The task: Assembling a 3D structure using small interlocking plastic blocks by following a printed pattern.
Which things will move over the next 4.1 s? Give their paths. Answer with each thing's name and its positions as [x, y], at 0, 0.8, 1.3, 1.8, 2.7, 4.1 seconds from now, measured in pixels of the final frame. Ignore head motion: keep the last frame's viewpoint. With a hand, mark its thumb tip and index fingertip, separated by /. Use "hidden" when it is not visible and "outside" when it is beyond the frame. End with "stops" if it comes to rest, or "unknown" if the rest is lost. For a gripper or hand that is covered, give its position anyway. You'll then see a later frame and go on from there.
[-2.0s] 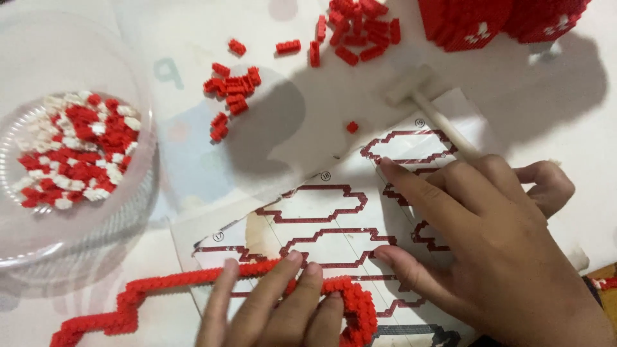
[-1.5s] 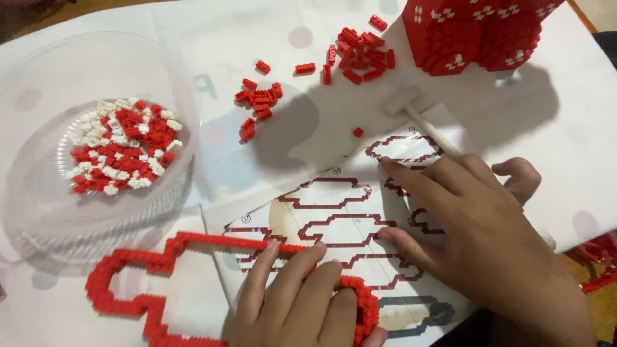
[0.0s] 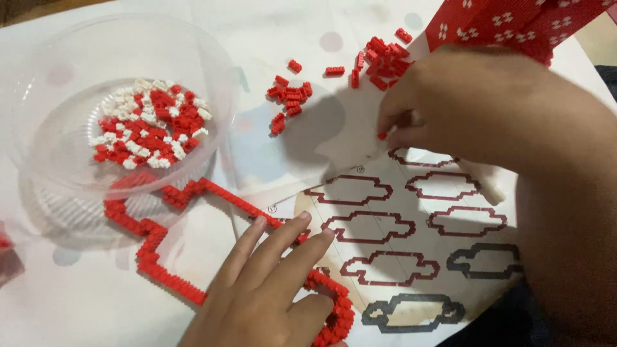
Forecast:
red block outline frame: [224, 258] hidden hidden hidden [255, 282] [319, 209]
tiny red block: [382, 136] [375, 138] [377, 133] [369, 147] [357, 215] hidden
right hand: [402, 140]/[397, 147] [386, 135]/[390, 142] [394, 127]/[385, 141] [380, 148]/[380, 153] [372, 214]/[368, 212] unknown

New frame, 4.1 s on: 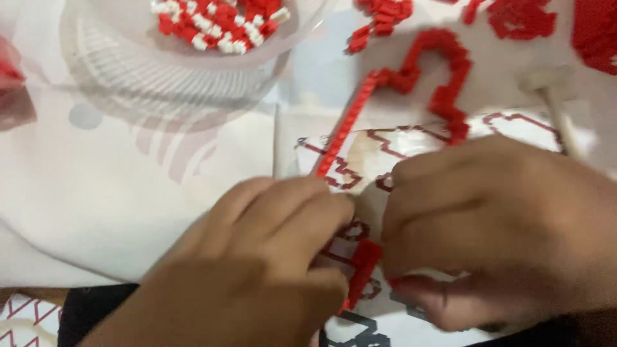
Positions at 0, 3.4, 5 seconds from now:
red block outline frame: [400, 159] [397, 161] [426, 161]
left hand: [320, 299]/[309, 302] [299, 294]/[312, 263] [339, 306]/[344, 278]

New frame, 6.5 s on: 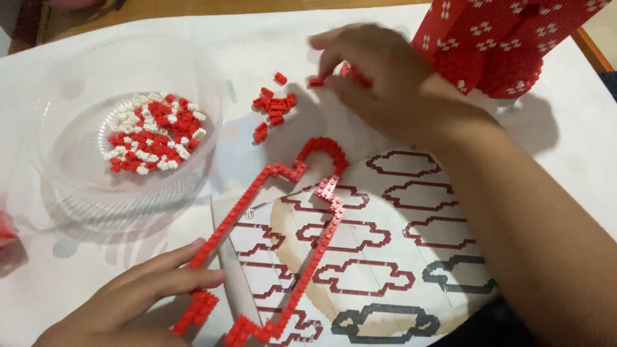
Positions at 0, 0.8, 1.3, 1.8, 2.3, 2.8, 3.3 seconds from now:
red block outline frame: [268, 246] [280, 214] [294, 186] [307, 185] [318, 175] [311, 172] [303, 169]
long red block: [316, 82] [357, 47] hidden hidden hidden hidden hidden
left hand: [191, 339]/[224, 273] [246, 315]/[253, 275] [279, 303]/[278, 273] [278, 313]/[288, 249] [313, 293]/[301, 272] [295, 284]/[286, 259] [274, 277]/[276, 250]
right hand: [327, 82]/[322, 85] [364, 53]/[383, 65] [348, 70]/[376, 73] [332, 86]/[346, 96] [337, 76]/[364, 82] [335, 79]/[341, 78] [318, 113]/[312, 103]

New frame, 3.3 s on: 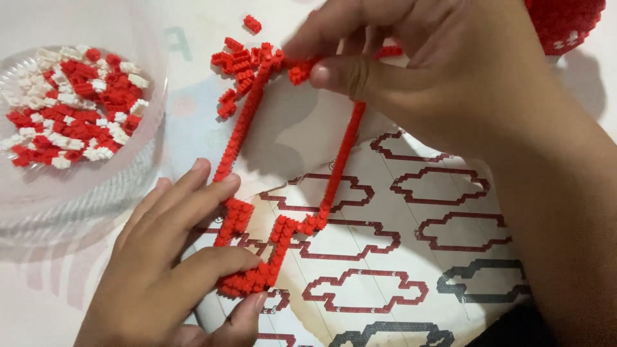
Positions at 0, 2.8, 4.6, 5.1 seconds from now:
red block outline frame: [287, 154] [271, 138] [283, 152] [285, 158]
left hand: [254, 292]/[256, 259] [224, 284]/[214, 267] [252, 279]/[237, 259] [248, 284]/[241, 261]
right hand: [307, 73]/[297, 57] [278, 273]/[267, 252] outside/[434, 2] outside/[462, 5]

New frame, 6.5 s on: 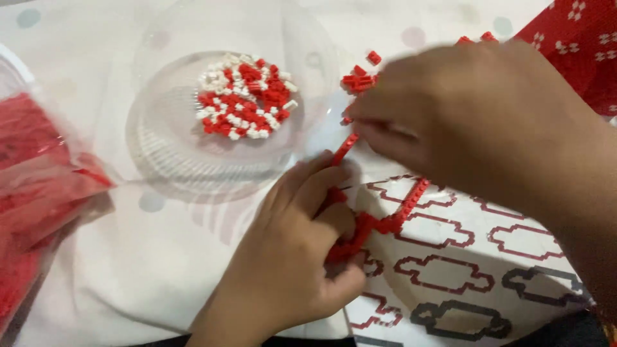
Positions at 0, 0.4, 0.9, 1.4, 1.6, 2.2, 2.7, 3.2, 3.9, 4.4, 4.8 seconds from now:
red block outline frame: [381, 173] [380, 168] [376, 177] [386, 169] [387, 169] [367, 171] [361, 169] [378, 166] [399, 153] stops
tiny red block: hidden hidden hidden hidden hidden [427, 123] [411, 172] [400, 189] [383, 212] [364, 229] [361, 232]
left hand: [351, 262]/[343, 235] [356, 267]/[337, 234] [348, 261]/[343, 229] [355, 252]/[345, 230] [351, 255]/[342, 237] [342, 259]/[329, 255] [321, 258]/[326, 263] [350, 245]/[336, 253] [355, 246]/[345, 235] [337, 255]/[335, 239] [341, 252]/[334, 237]
right hand: [373, 111]/[413, 143] [293, 71]/[288, 49] [299, 39]/[300, 57] [344, 53]/[347, 60] [391, 107]/[402, 113] [431, 129]/[421, 115] [405, 180]/[395, 174] [382, 182]/[381, 181] [387, 211]/[377, 216] [374, 229]/[362, 226] [369, 231]/[358, 228]

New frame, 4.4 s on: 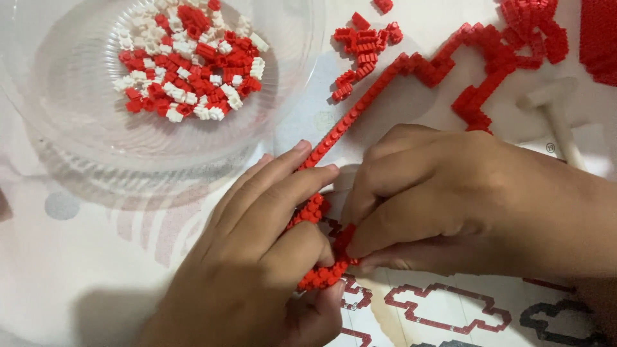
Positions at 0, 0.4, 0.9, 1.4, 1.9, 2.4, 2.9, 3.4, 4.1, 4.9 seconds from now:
red block outline frame: [410, 149] [405, 151] [409, 148] [408, 150] [404, 148] [405, 147] [405, 149] [405, 148] [397, 149] [394, 149]
left hand: [316, 282]/[316, 261] [321, 281]/[314, 258] [335, 297]/[307, 257] [331, 272]/[309, 250] [326, 298]/[304, 257] [321, 299]/[303, 260] [325, 272]/[301, 257] [325, 275]/[303, 252] [319, 282]/[299, 262] [321, 279]/[298, 260]
right hand: [367, 262]/[351, 253] [360, 261]/[346, 253] [358, 256]/[358, 258] [382, 245]/[409, 274] [371, 239]/[361, 242] [374, 232]/[360, 243] [387, 237]/[409, 266] [381, 249]/[400, 262] [352, 259]/[338, 248] [347, 260]/[342, 253]

